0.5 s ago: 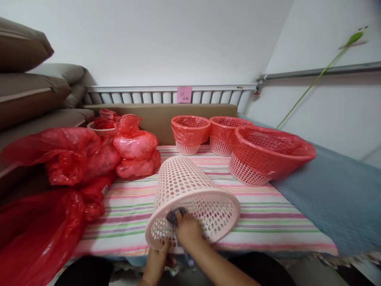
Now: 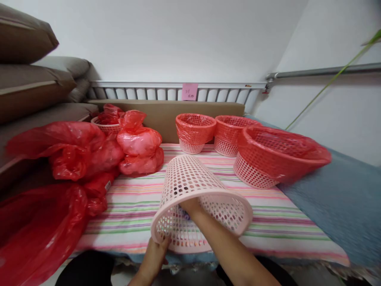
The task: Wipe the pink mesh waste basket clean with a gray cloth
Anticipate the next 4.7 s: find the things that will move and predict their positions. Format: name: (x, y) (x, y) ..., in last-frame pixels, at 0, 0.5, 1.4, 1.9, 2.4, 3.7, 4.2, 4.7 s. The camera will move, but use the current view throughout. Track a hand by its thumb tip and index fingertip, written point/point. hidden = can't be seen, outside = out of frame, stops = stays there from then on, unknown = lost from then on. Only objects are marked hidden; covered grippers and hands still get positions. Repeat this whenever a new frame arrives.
gray cloth: (185, 211) (183, 212) (180, 223) (180, 223) (181, 223) (182, 222) (181, 228) (180, 235)
left hand: (171, 231)/(170, 233) (170, 231)/(167, 236) (170, 234)/(169, 243) (169, 233)/(167, 240) (170, 233)/(168, 239) (170, 233)/(167, 235) (170, 231)/(166, 227) (173, 234)/(170, 240)
right hand: (180, 190)/(179, 184) (184, 208)/(182, 203) (184, 231)/(183, 222) unknown

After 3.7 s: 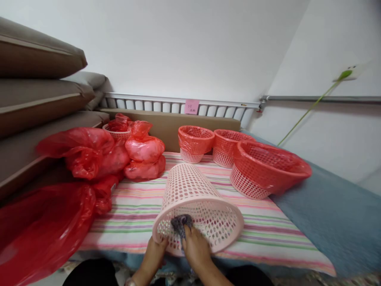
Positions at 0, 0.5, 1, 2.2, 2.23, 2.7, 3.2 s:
gray cloth: (182, 225) (181, 230) (180, 236) (180, 214) (179, 216) (189, 227) (186, 197)

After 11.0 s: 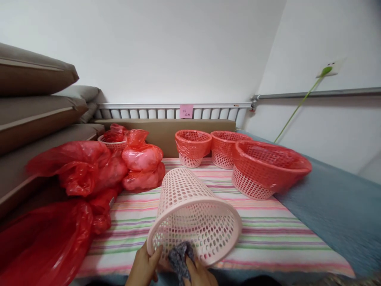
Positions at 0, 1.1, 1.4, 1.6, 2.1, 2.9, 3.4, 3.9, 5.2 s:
pink mesh waste basket: (190, 216) (182, 216) (180, 217) (177, 218) (176, 219) (178, 220) (173, 216) (187, 219) (182, 215)
gray cloth: hidden hidden (172, 232) (167, 247) (168, 216) (169, 235) (169, 198) hidden (168, 235)
left hand: (163, 243)/(161, 250) (151, 233)/(149, 228) (160, 247)/(155, 243) (159, 249)/(156, 246) (154, 248)/(153, 250) (162, 254)/(158, 247) (143, 242)/(142, 234) (164, 244)/(159, 236) (163, 244)/(158, 239)

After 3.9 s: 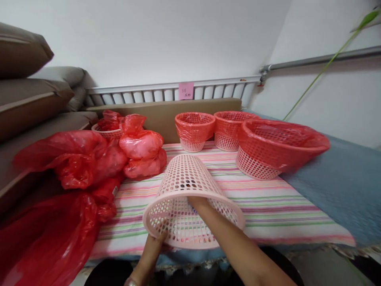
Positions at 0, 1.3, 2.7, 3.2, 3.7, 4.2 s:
pink mesh waste basket: (191, 203) (185, 200) (183, 200) (178, 199) (176, 200) (174, 197)
gray cloth: hidden (173, 219) (174, 206) (173, 223) (171, 201) (164, 205)
left hand: (169, 227)/(164, 220) (169, 227)/(164, 222) (166, 230)/(161, 221) (151, 225)/(151, 221) (151, 224)/(152, 219) (152, 223)/(152, 217)

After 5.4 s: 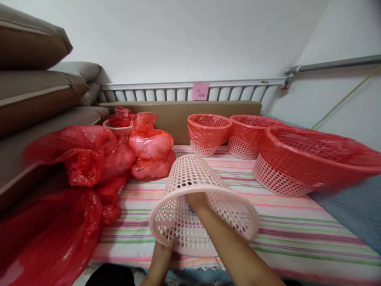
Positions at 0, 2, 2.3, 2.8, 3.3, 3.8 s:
pink mesh waste basket: (199, 206) (184, 208) (185, 210) (185, 209) (187, 205) (189, 202)
gray cloth: (189, 202) (177, 234) (181, 227) (179, 207) (182, 240) (187, 221)
left hand: (177, 236)/(176, 226) (154, 228)/(154, 222) (162, 239)/(161, 233) (162, 236)/(160, 231) unknown
right hand: (186, 187)/(186, 183) (187, 250)/(182, 242) (189, 238)/(184, 229) (173, 186)/(173, 180) (191, 254)/(186, 242) (194, 232)/(189, 223)

